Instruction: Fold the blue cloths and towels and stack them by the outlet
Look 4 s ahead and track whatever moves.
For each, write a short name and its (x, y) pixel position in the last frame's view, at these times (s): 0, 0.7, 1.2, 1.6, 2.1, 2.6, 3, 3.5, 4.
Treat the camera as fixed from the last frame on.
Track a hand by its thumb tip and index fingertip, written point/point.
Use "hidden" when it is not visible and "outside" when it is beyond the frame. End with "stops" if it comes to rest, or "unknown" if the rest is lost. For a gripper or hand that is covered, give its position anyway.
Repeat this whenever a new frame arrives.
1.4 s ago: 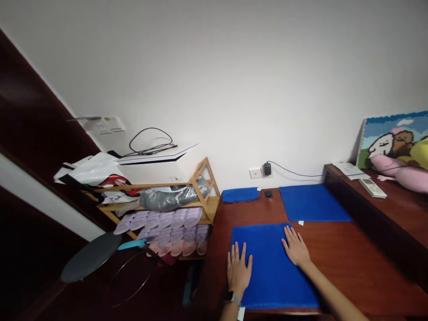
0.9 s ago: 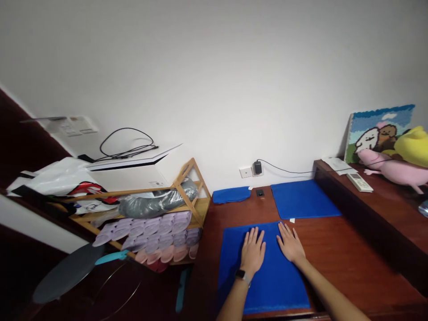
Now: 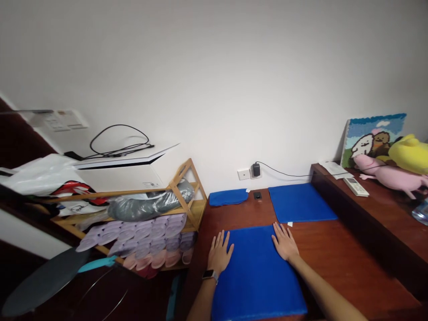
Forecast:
left hand: (230, 244)/(229, 231) (238, 238)/(236, 228) (231, 239)/(231, 227) (272, 240)/(271, 229) (228, 244)/(224, 233) (229, 245)/(231, 232) (275, 240)/(274, 230) (224, 251)/(221, 238) (224, 250)/(222, 238)
right hand: (272, 235)/(273, 224) (273, 235)/(273, 224) (275, 234)/(274, 222) (276, 235)/(273, 224) (275, 235)/(274, 224) (275, 235)/(273, 224) (276, 236)/(273, 225) (275, 235)/(273, 224) (281, 254)/(279, 239)

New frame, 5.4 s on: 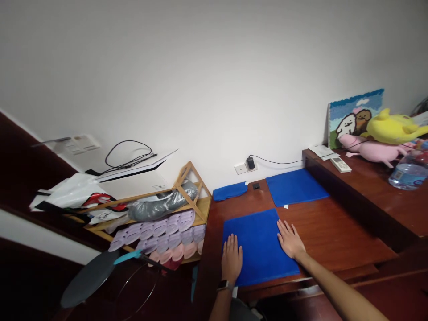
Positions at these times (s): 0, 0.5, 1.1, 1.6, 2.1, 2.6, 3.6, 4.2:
blue towel: (257, 247) (257, 247) (257, 247) (255, 254) (259, 259) (281, 266) (289, 182) (292, 187)
left hand: (240, 246)/(239, 233) (256, 252)/(252, 239) (229, 294)/(231, 281) (222, 302)/(230, 291) (218, 288)/(222, 277) (225, 256)/(228, 250) (272, 195)/(274, 195) (275, 212)/(277, 206)
right hand: (279, 233)/(276, 222) (279, 232)/(276, 221) (290, 264)/(282, 255) (305, 282)/(294, 276) (311, 277)/(302, 266) (345, 240)/(337, 232) (322, 185)/(316, 184) (322, 197)/(320, 194)

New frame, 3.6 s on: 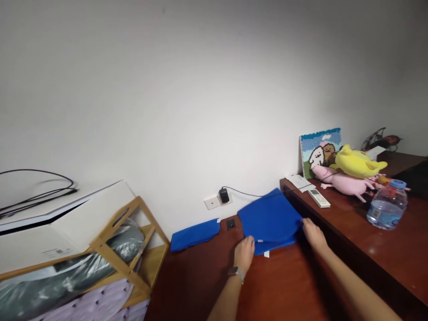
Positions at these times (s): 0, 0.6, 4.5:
blue towel: (271, 221) (275, 228) (277, 230)
blue towel: (195, 235) (195, 235) outside
left hand: (252, 243)/(254, 243) (257, 270)/(259, 258) outside
right hand: (307, 225)/(301, 223) (309, 239)/(306, 235) outside

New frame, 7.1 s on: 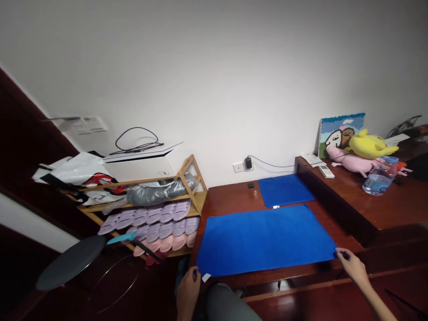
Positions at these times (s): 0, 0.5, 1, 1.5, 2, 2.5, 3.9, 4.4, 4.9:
left hand: (197, 272)/(200, 270) (202, 252)/(207, 249) (217, 227)/(216, 219) (218, 227)/(216, 218) (217, 226)/(215, 218) (217, 225)/(214, 218) (216, 224)/(211, 217) stops

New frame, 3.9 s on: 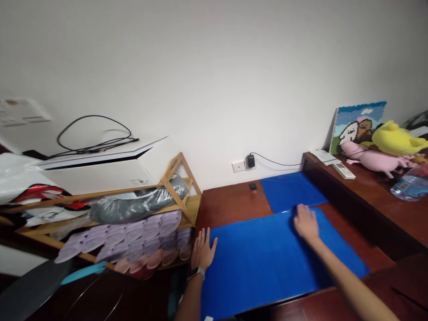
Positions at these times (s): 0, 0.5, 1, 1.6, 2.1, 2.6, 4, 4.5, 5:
blue towel: (274, 257) (274, 257) (274, 257) (274, 257) (274, 257) (274, 257) (274, 257) (273, 256) (255, 269)
left hand: (214, 238)/(207, 228) (214, 238)/(207, 229) (211, 240)/(208, 229) (228, 273)/(226, 256) (216, 278)/(213, 261) (215, 256)/(214, 244) unknown
right hand: (295, 218)/(296, 207) (278, 228)/(277, 218) (318, 219)/(318, 211) (252, 267)/(250, 249) (345, 253)/(342, 240) (266, 235)/(264, 223) (320, 216)/(313, 210) unknown

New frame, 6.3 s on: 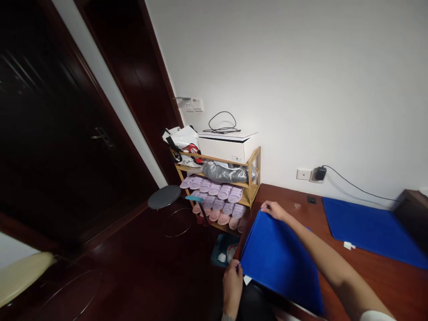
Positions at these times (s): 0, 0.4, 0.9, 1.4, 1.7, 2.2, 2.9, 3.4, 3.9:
blue towel: (281, 259) (295, 231) (390, 268) (366, 281) (303, 261) stops
left hand: (238, 265)/(242, 264) (253, 228)/(256, 223) (336, 253)/(331, 245) (326, 285)/(331, 279) (267, 273)/(271, 267) (260, 272)/(264, 267) (299, 248)/(304, 245) (295, 233)/(293, 223) (275, 225)/(274, 215)
right hand: (260, 210)/(262, 210) (333, 200)/(324, 197) outside (332, 199)/(330, 199) (278, 224)/(275, 220) (326, 274)/(325, 258) (323, 242)/(323, 231) (324, 242)/(323, 232) (325, 243)/(327, 234)

